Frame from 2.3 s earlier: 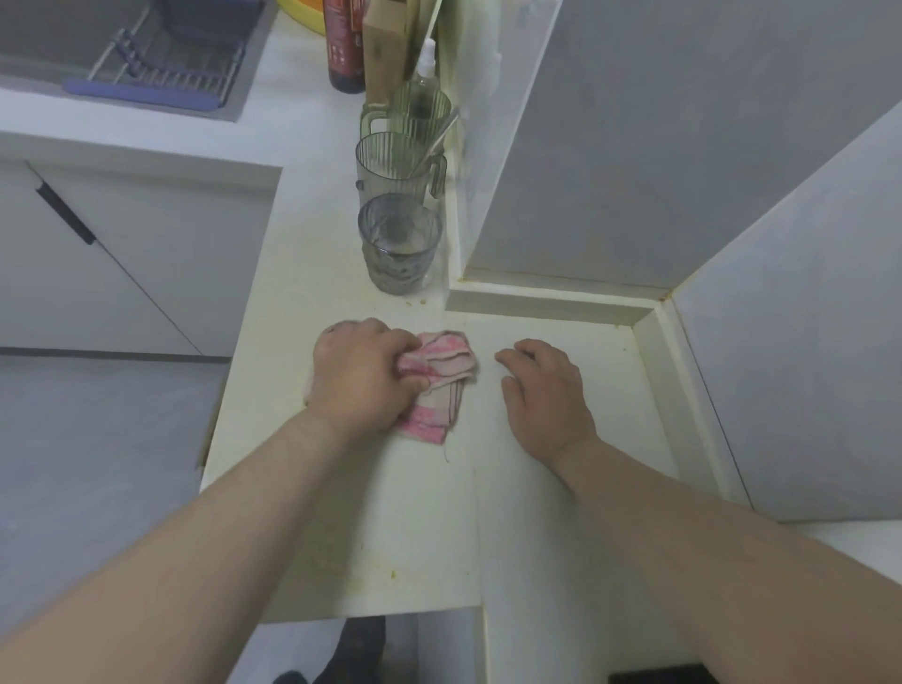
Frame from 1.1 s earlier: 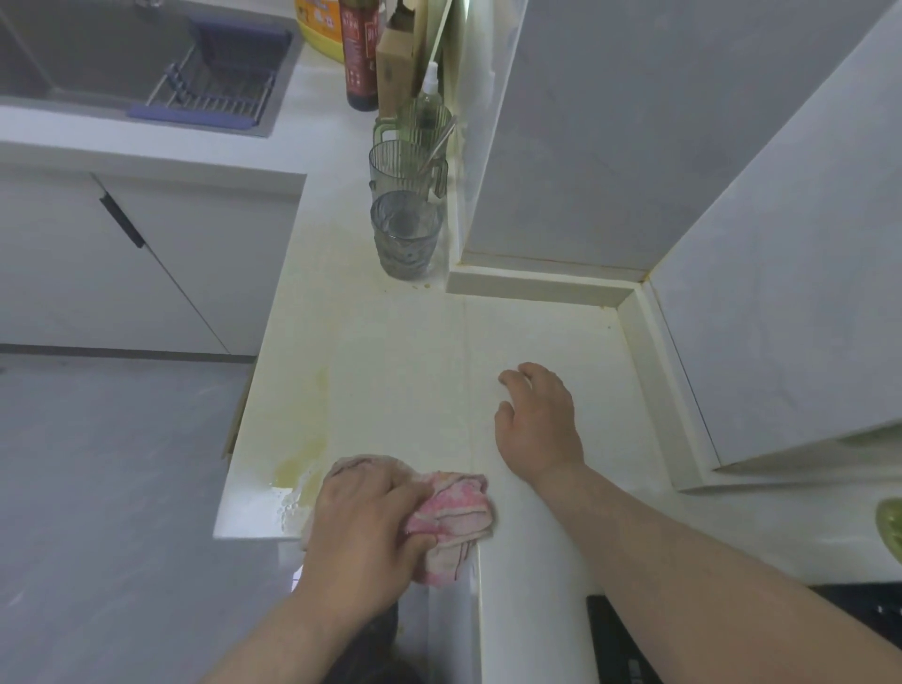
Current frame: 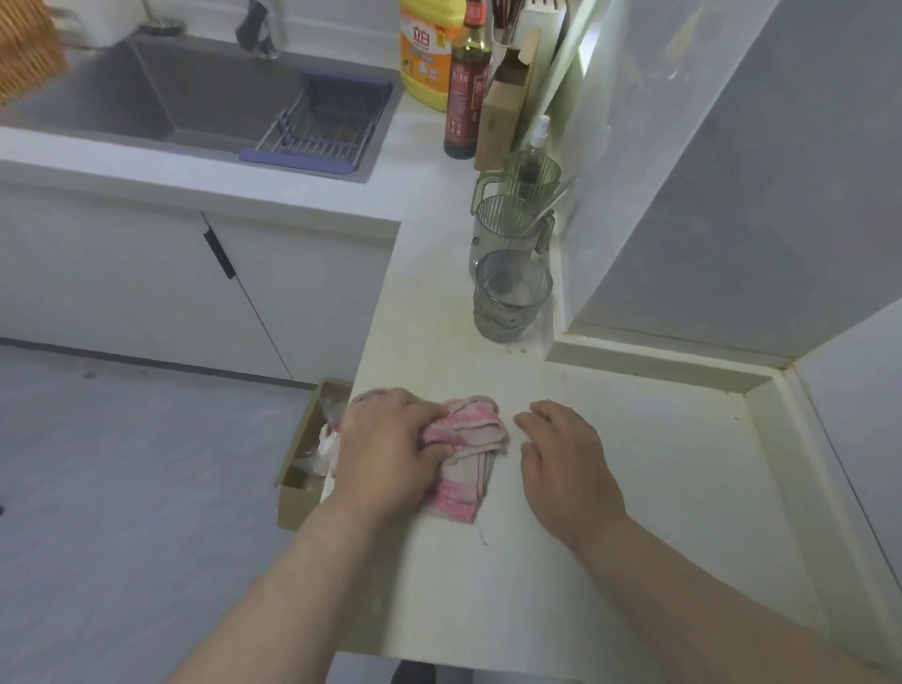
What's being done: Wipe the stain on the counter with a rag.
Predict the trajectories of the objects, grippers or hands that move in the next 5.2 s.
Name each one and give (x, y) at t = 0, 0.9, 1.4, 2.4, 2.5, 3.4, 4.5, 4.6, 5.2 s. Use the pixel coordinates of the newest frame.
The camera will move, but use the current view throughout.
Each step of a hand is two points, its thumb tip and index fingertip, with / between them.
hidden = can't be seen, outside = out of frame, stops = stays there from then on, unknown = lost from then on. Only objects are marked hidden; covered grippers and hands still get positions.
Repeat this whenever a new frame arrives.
pink and white rag: (448, 454) (429, 380) (427, 374) (387, 589) (386, 603) (409, 485) (401, 500) (406, 475) (424, 361)
left hand: (453, 441)/(445, 408) (433, 366)/(427, 342) (430, 360)/(425, 335) (382, 594)/(382, 545) (378, 607)/(378, 556) (409, 477)/(405, 439) (403, 492)/(400, 449) (405, 468)/(400, 428) (420, 346)/(414, 320)
right hand: (533, 444)/(521, 424) (532, 442)/(522, 422) (533, 444)/(523, 424) (532, 446)/(521, 424) (530, 446)/(521, 425) (523, 443)/(521, 424) (485, 555)/(491, 492) (477, 532)/(482, 468) (466, 421)/(472, 377)

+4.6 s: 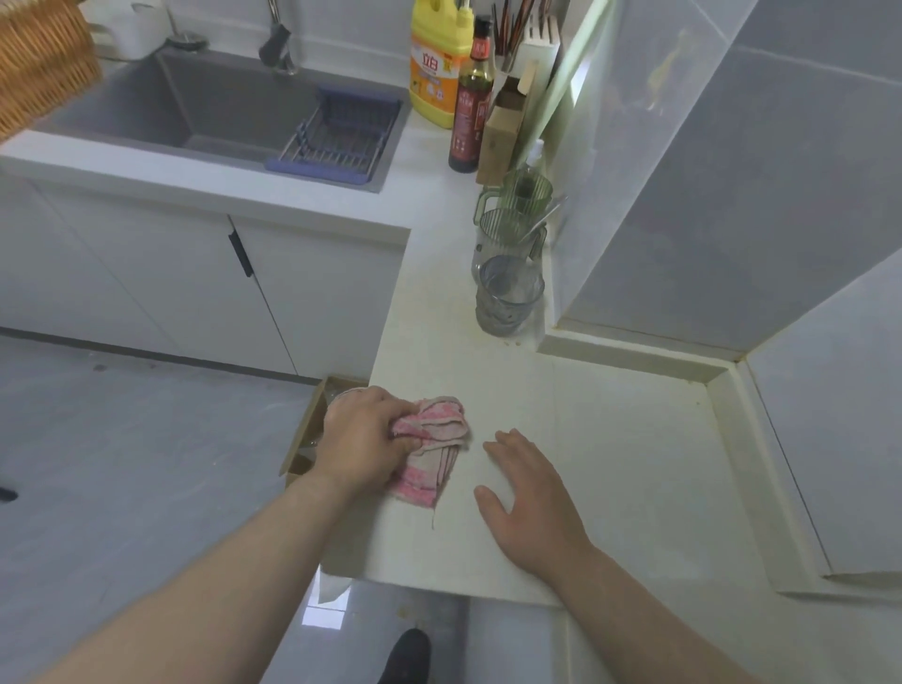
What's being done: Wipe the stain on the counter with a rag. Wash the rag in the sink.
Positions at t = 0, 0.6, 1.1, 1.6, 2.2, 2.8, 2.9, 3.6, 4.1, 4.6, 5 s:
pink and white rag: (420, 446) (433, 352) (425, 302) (259, 255) outside outside outside (23, 58) outside (46, 0) outside
left hand: (420, 438)/(415, 407) (430, 340)/(424, 318) (417, 286)/(421, 285) (250, 269)/(252, 241) outside outside outside outside outside outside outside
right hand: (480, 487)/(483, 441) (471, 400)/(475, 366) (475, 380)/(471, 354) (296, 316)/(349, 256) outside outside outside (50, 67)/(65, 33) (18, 13)/outside (75, 8)/(97, 15) (167, 3)/outside

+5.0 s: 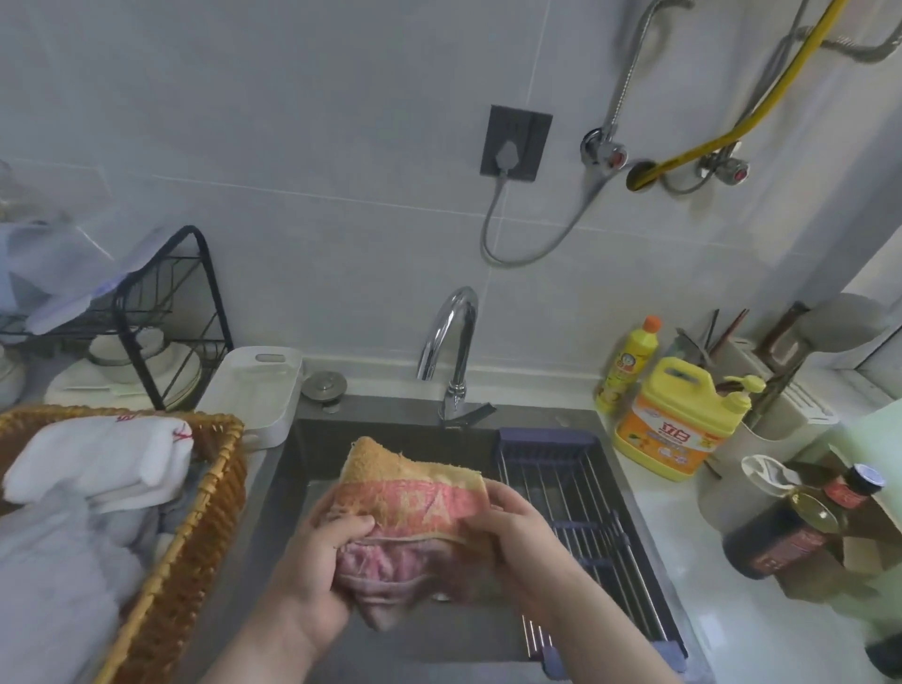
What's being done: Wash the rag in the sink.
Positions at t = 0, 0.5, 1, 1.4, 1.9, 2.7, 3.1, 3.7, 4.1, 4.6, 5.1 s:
pink and white rag: (409, 529) (389, 478) (395, 465) (398, 460) (399, 459) (417, 451) (426, 456) (441, 462) (459, 461) (428, 465) (408, 467)
left hand: (378, 529)/(377, 476) (375, 473)/(370, 435) (380, 463)/(380, 423) (383, 458)/(384, 420) (385, 459)/(387, 423) (394, 451)/(391, 432) (391, 438)/(393, 435) (413, 455)/(410, 446) (435, 440)/(433, 440) (388, 437)/(394, 440) (375, 442)/(375, 442)
right hand: (467, 527)/(457, 493) (485, 410)/(486, 392) (500, 406)/(487, 410) (501, 410)/(485, 413) (495, 407)/(481, 408) (439, 444)/(431, 436) (442, 442)/(440, 434) (461, 449)/(450, 428) (477, 454)/(468, 430) (439, 437)/(443, 436) (418, 442)/(425, 432)

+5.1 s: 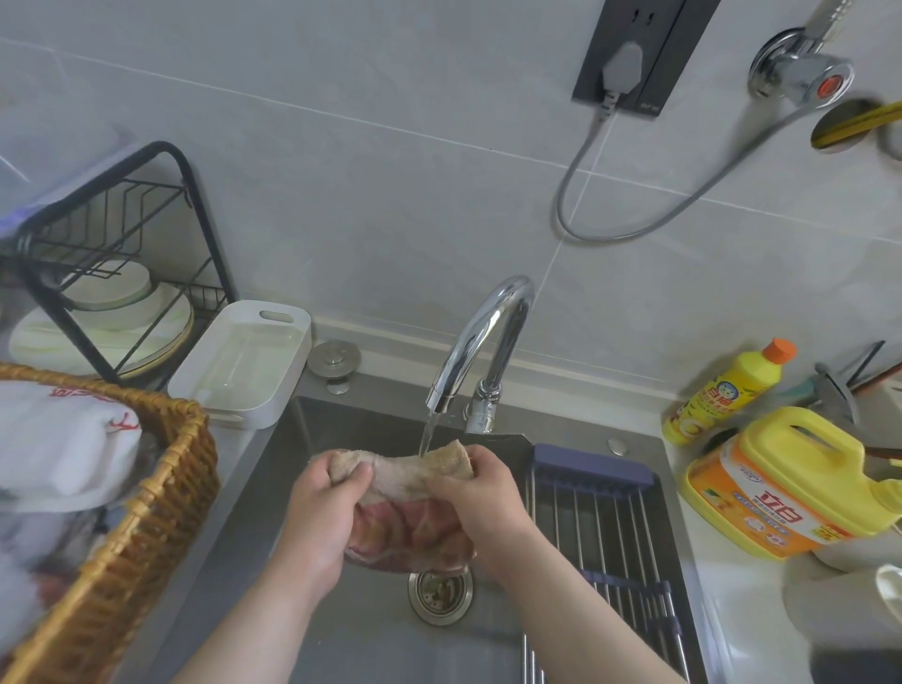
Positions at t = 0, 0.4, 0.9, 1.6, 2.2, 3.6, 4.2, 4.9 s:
pink and white rag: (404, 509) (403, 515) (388, 518) (386, 523) (437, 513) (408, 496) (406, 496) (396, 512)
left hand: (368, 465)/(368, 465) (357, 447)/(362, 462) (326, 430)/(324, 483) (340, 432)/(347, 475) (424, 476)/(434, 488) (363, 444)/(385, 456) (358, 446)/(371, 461) (353, 422)/(376, 461)
right hand: (422, 479)/(434, 465) (452, 432)/(453, 467) (451, 429)/(424, 472) (447, 435)/(414, 464) (486, 433)/(448, 458) (434, 452)/(427, 443) (452, 444)/(437, 442) (438, 424)/(416, 459)

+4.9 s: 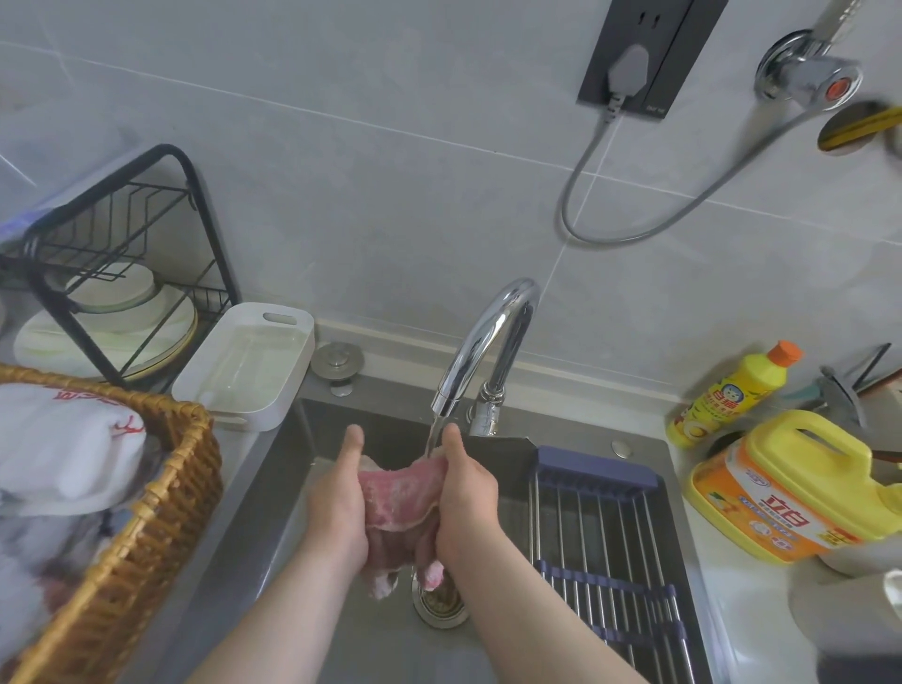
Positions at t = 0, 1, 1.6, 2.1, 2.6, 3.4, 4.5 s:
pink and white rag: (400, 516) (405, 524) (423, 542) (417, 523) (416, 497) (425, 534) (423, 527)
left hand: (358, 426)/(381, 464) (370, 454)/(412, 454) (400, 461)/(438, 486) (381, 438)/(388, 460) (380, 449)/(389, 442) (419, 466)/(434, 499) (376, 427)/(407, 469)
right hand: (442, 427)/(421, 463) (426, 465)/(432, 471) (466, 442)/(456, 484) (476, 455)/(453, 494) (465, 463)/(461, 456) (452, 457)/(415, 473) (480, 440)/(464, 484)

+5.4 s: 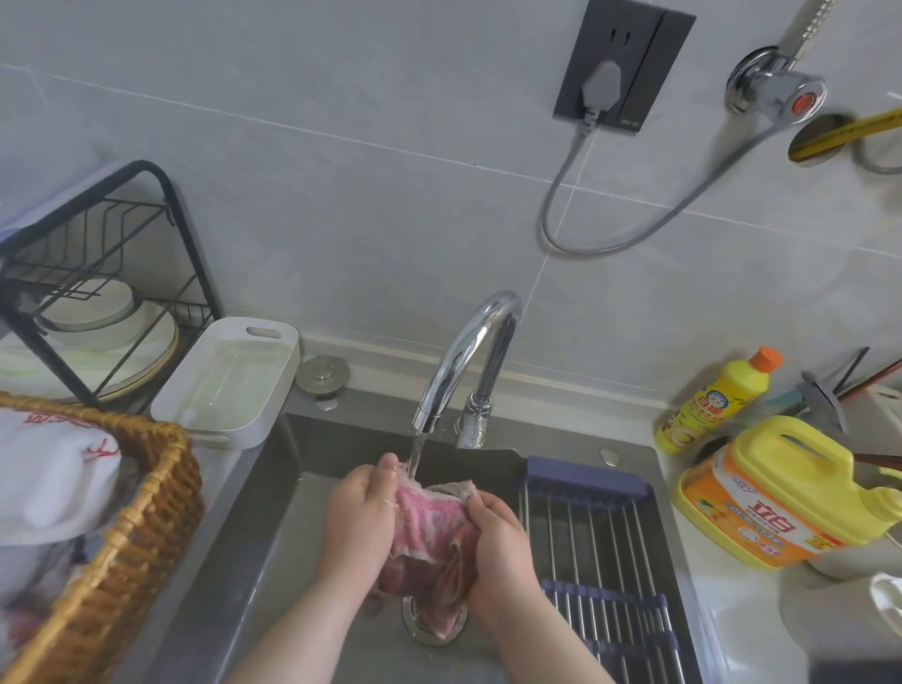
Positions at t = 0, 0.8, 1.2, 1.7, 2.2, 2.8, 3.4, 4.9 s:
pink and white rag: (428, 547) (395, 536) (390, 566) (382, 606) (416, 593) (378, 595) (412, 630) (402, 593)
left hand: (393, 454)/(397, 492) (389, 464)/(401, 475) (405, 505)/(407, 499) (429, 543)/(397, 538) (399, 571)/(362, 570) (375, 508)/(438, 529) outside/(311, 621) (385, 683)/(413, 628)
right hand: (463, 502)/(450, 505) (511, 449)/(501, 458) (428, 523)/(414, 480) (451, 544)/(484, 560) (530, 458)/(573, 519) (450, 645)/(474, 575) (500, 646)/(460, 522) (465, 501)/(508, 518)

